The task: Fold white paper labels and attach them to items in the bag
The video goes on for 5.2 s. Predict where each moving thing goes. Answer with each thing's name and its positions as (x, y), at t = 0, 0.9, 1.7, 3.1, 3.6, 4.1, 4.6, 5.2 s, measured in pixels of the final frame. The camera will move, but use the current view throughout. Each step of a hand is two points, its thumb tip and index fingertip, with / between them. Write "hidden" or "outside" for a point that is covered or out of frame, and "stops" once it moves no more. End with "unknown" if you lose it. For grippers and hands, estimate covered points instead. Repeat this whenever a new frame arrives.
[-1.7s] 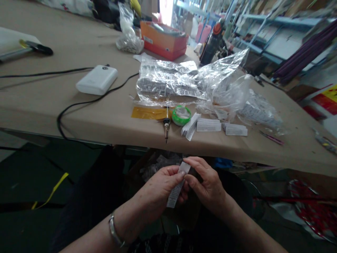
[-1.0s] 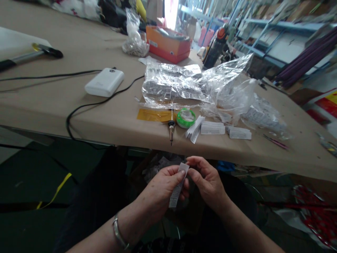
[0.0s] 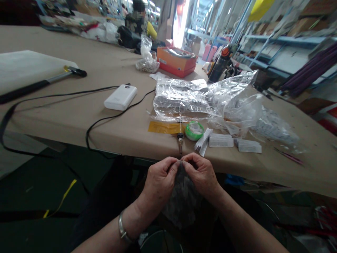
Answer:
white paper label: hidden hidden (205, 150) (205, 185) (208, 187) (204, 191) (203, 191) (206, 198)
white paper label: hidden hidden hidden (221, 166) (209, 185) hidden hidden hidden
white paper label: hidden hidden hidden hidden hidden (250, 145) (245, 156) (248, 155)
left hand: (180, 164)/(183, 167) (180, 159)/(183, 162) (190, 176)/(193, 178) (211, 172)/(215, 172) (214, 177)/(217, 176) (210, 177)/(210, 177) (209, 180)/(209, 179) (213, 184)/(212, 184)
right hand: (184, 163)/(182, 165) (184, 158)/(183, 162) (209, 159)/(204, 157) (224, 175)/(219, 175) (211, 200)/(204, 201) (240, 159)/(243, 147) (249, 161)/(245, 154) (251, 155)/(247, 157)

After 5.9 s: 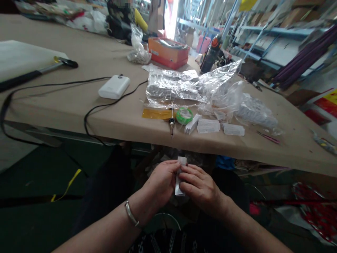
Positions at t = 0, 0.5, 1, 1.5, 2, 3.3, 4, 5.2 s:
white paper label: (179, 176) (176, 177) (177, 184) (174, 182) (175, 183) (170, 151) (171, 141) hidden
left hand: (184, 165)/(185, 164) (181, 164)/(184, 163) (186, 170)/(188, 175) (184, 168)/(185, 172) (184, 167)/(188, 173) (175, 152)/(176, 155) (170, 141)/(173, 144) (165, 151)/(168, 146)
right hand: (185, 187)/(180, 187) (184, 184)/(181, 175) (181, 165)/(185, 169) (182, 169)/(177, 159) (182, 176)/(172, 167) (173, 149)/(173, 152) (173, 141)/(173, 144) (192, 130)/(187, 129)

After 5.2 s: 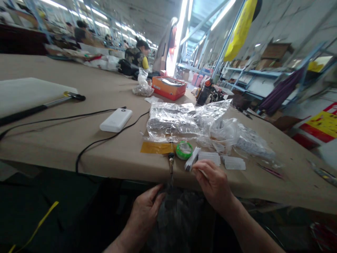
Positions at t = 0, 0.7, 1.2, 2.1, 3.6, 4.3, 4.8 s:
white paper label: hidden hidden (198, 175) (193, 211) (196, 219) (192, 219) (193, 221)
white paper label: hidden hidden hidden hidden (237, 176) (193, 216) hidden
left hand: (165, 194)/(168, 186) (172, 209)/(176, 212) (197, 200)/(198, 204) (199, 197)/(200, 199) (203, 204)/(205, 205) (196, 205)/(200, 204) (198, 204)/(202, 207)
right hand: (195, 171)/(190, 170) (191, 179)/(192, 166) (202, 184)/(197, 185) (217, 180)/(210, 177) (241, 187)/(237, 185) (199, 233)/(194, 236) (207, 227)/(204, 209)

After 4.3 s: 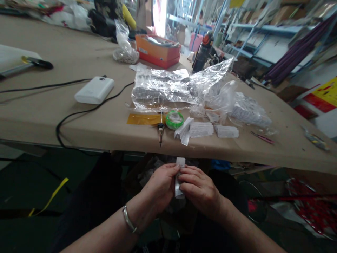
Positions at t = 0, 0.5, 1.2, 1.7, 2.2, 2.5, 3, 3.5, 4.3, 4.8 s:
white paper label: (179, 179) (179, 180) (181, 191) (178, 189) (175, 192) (174, 190) (166, 165) (159, 152) (159, 147) hidden
left hand: (183, 168)/(186, 167) (185, 167)/(189, 169) (190, 176)/(192, 183) (189, 175)/(190, 180) (187, 174)/(188, 179) (184, 173)/(185, 178) (173, 166)/(176, 173) (158, 154)/(162, 156) (158, 148)/(161, 151) (157, 158)/(160, 155)
right hand: (184, 189)/(180, 191) (191, 184)/(189, 170) (186, 178)/(179, 164) (185, 177)/(181, 165) (184, 176)/(178, 163) (183, 171)/(182, 171) (169, 163)/(171, 166) (162, 152)/(162, 155) (163, 147)/(163, 151) (181, 154)/(179, 152)

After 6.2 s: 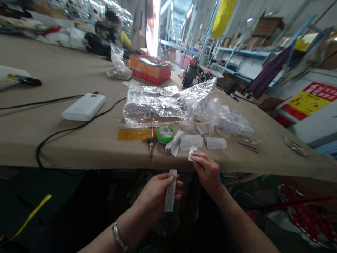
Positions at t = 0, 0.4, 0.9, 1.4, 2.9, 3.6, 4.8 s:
white paper label: (171, 190) (172, 192) (173, 190) (172, 194) (169, 197) (165, 205) (157, 183)
white paper label: (192, 154) (173, 189) (173, 189) hidden hidden hidden hidden
left hand: (178, 177)/(179, 177) (176, 177)/(179, 177) (177, 178)/(179, 175) (178, 181)/(179, 179) (175, 181)/(179, 182) (177, 188)/(177, 193) (162, 183)/(164, 192)
right hand: (195, 162)/(189, 160) (177, 198)/(171, 201) (175, 200)/(168, 201) (208, 158)/(212, 146) (180, 189)/(178, 181) (171, 190)/(168, 176) (157, 181)/(160, 184)

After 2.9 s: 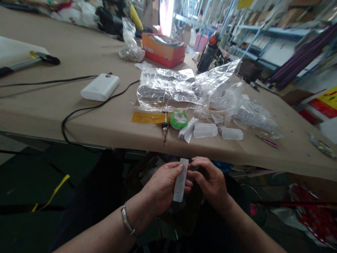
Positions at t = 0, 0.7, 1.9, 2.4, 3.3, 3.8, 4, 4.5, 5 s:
white paper label: (181, 180) (177, 187) (169, 166) (163, 152) (164, 147) (164, 155) hidden hidden hidden
white paper label: hidden hidden hidden hidden hidden hidden hidden (189, 133) (188, 150)
left hand: (188, 166)/(191, 167) (189, 173)/(189, 177) (175, 166)/(176, 175) (163, 154)/(166, 155) (162, 149)/(166, 153) (162, 155)/(166, 161) (157, 158)/(161, 153) (163, 165)/(167, 167) (185, 154)/(189, 158)
right hand: (192, 174)/(191, 167) (184, 174)/(181, 160) (171, 164)/(173, 167) (165, 152)/(165, 154) (166, 147)/(166, 150) (171, 155)/(170, 154) (183, 131)/(179, 128) (191, 140)/(190, 137) (193, 161)/(187, 161)

